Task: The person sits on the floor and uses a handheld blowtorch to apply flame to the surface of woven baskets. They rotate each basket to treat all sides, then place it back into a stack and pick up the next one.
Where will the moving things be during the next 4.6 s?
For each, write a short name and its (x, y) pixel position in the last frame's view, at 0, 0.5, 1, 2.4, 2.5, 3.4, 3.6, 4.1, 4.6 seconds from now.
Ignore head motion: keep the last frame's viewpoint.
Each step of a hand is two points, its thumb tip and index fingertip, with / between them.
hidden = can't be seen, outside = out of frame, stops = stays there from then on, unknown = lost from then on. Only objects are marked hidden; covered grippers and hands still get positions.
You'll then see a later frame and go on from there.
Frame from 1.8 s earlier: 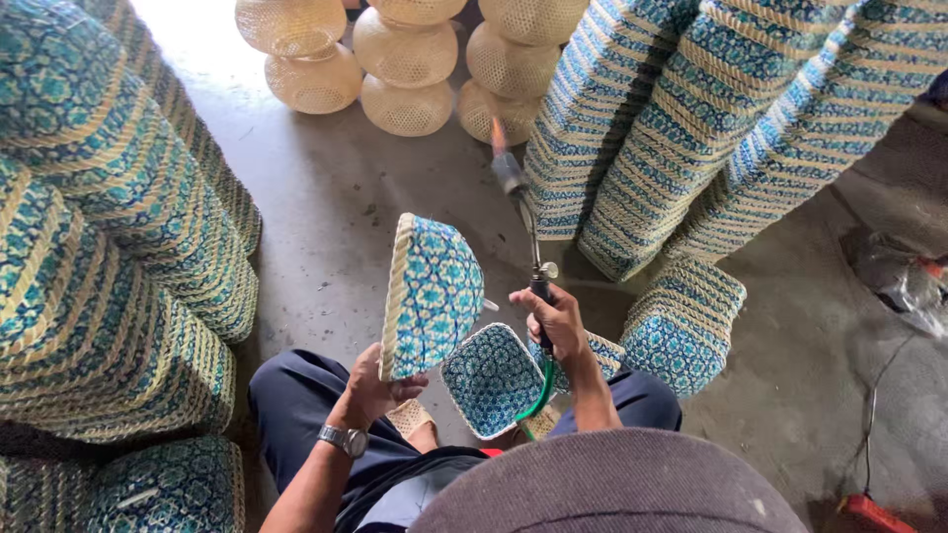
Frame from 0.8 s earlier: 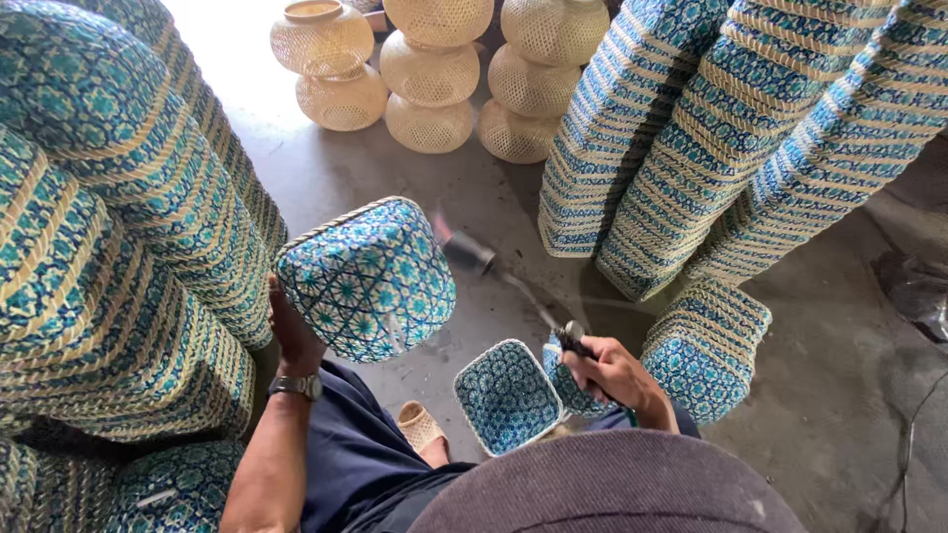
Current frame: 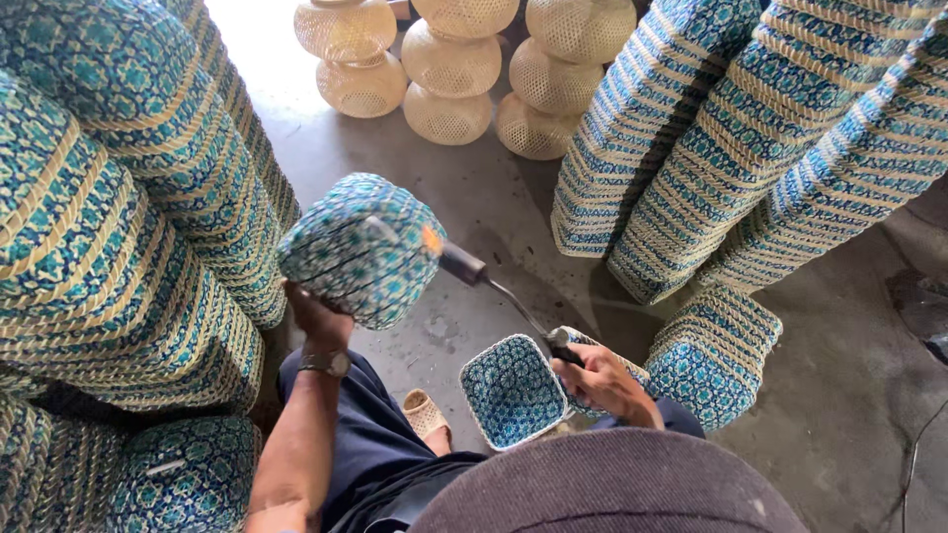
gas blowtorch with green hose: (526, 314) (557, 288) (550, 274) (502, 287) (503, 287) (550, 271) (574, 266) (600, 273) (596, 275)
blue patterned square woven basket: (363, 249) (290, 279) (143, 509) (176, 491) (180, 490) (175, 472) stops
left hand: (283, 277)/(314, 253) (195, 330)/(227, 293) outside (222, 467)/(129, 479) (208, 467)/(120, 478) (291, 383)/(251, 371) (437, 369)/(442, 342) (535, 377)/(515, 372) (543, 362)/(542, 369)
right hand: (554, 367)/(563, 382) (577, 342)/(580, 356) (569, 332)/(574, 344) (525, 336)/(542, 354) (527, 338)/(542, 355) (557, 319)/(562, 335) (577, 306)/(579, 325) (593, 307)/(587, 326) (588, 309)/(586, 327)

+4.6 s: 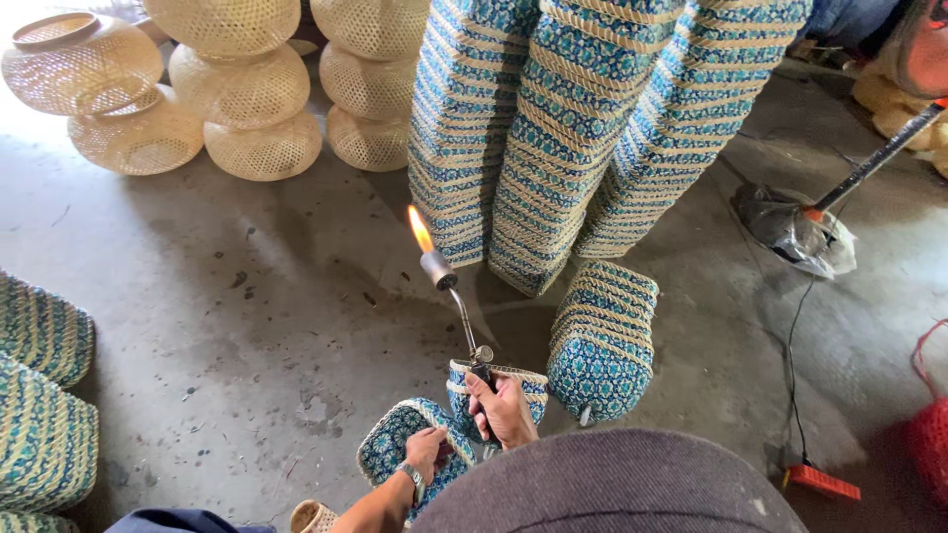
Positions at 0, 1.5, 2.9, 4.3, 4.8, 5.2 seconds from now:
gas blowtorch with green hose: (468, 329) (401, 422) (382, 450) (397, 411) (397, 413) (372, 420)
blue patterned square woven basket: (412, 447) (200, 412) (168, 347) (201, 420) (203, 402) (212, 437)
left hand: (451, 417)/(453, 423) (37, 446)/(71, 443) (136, 430)/(157, 390) (37, 444)/(86, 468) (47, 421)/(93, 449) (131, 445)/(146, 442)
right hand: (469, 376)/(474, 395) (445, 465)/(462, 480) (435, 488)/(451, 500) (446, 460)/(453, 472) (445, 455)/(459, 474) (428, 453)/(445, 467)

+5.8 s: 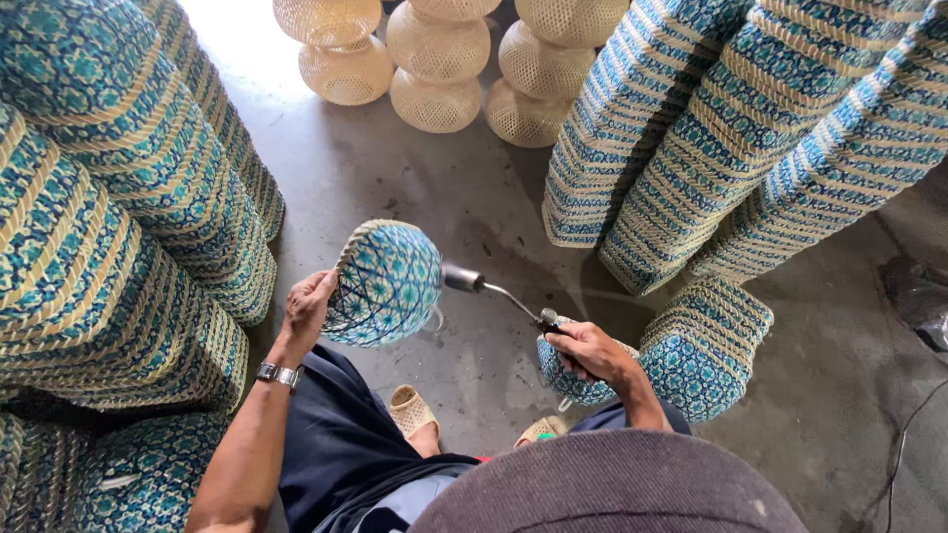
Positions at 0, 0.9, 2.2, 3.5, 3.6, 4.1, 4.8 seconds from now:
gas blowtorch with green hose: (520, 305) (495, 307) (502, 295) (523, 298) (514, 314) (502, 309) (514, 298)
blue patterned square woven basket: (382, 283) (392, 273) (371, 263) (350, 236) (349, 232) (375, 249) (357, 226)
left hand: (332, 272)/(343, 274) (367, 281)/(381, 272) (328, 285)/(339, 272) (290, 269)/(301, 254) (296, 269)/(303, 255) (330, 260)/(336, 251) (367, 296)/(380, 280)
right hand: (550, 335)/(557, 353) (528, 343)/(531, 353) (529, 339)/(532, 352) (560, 343)/(554, 350) (546, 353)/(542, 360) (539, 350)/(546, 367) (545, 339)/(553, 352)

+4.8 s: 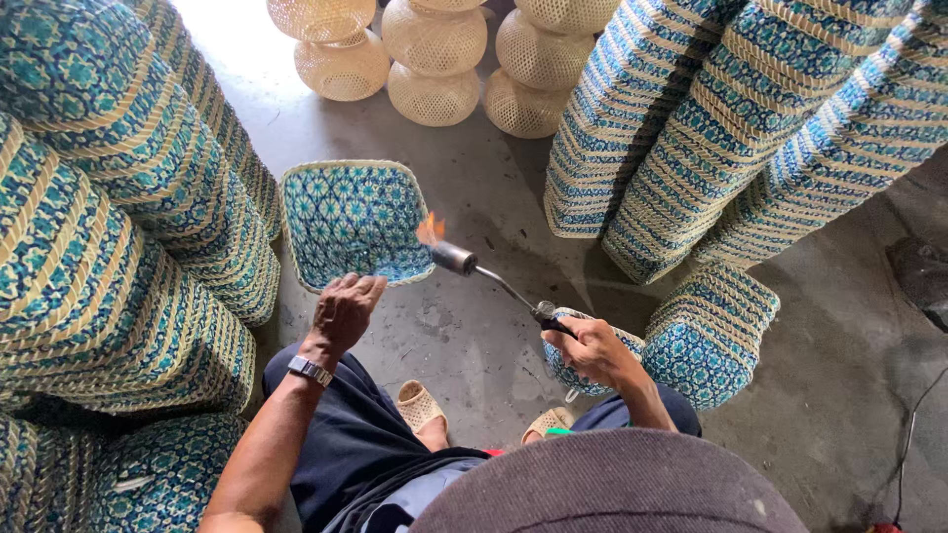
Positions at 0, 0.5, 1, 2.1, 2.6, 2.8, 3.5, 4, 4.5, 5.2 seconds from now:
gas blowtorch with green hose: (515, 293) (532, 265) (503, 247) (559, 274) (572, 258) (582, 252) (478, 314) (463, 316) (478, 309) (486, 306)
blue patterned square woven basket: (357, 224) (387, 241) (430, 268) (437, 266) (467, 292) (495, 336) (449, 284) (431, 276) (386, 254) (376, 259)
left hand: (369, 293)/(381, 278) (386, 322)/(395, 308) (417, 342)/(422, 337) (446, 342)/(456, 321) (488, 358)/(476, 322) (426, 312)/(407, 284) (404, 321)/(412, 309) (400, 323)/(401, 308) (376, 312)/(370, 298) (390, 323)/(372, 313)
right hand: (547, 333)/(555, 346) (557, 303)/(571, 321) (532, 277)/(543, 290) (538, 325)/(540, 338) (547, 304)/(554, 318) (573, 305)/(578, 316) (516, 341)/(516, 351) (496, 346)/(506, 357) (503, 352)/(510, 350) (514, 343)/(530, 348)

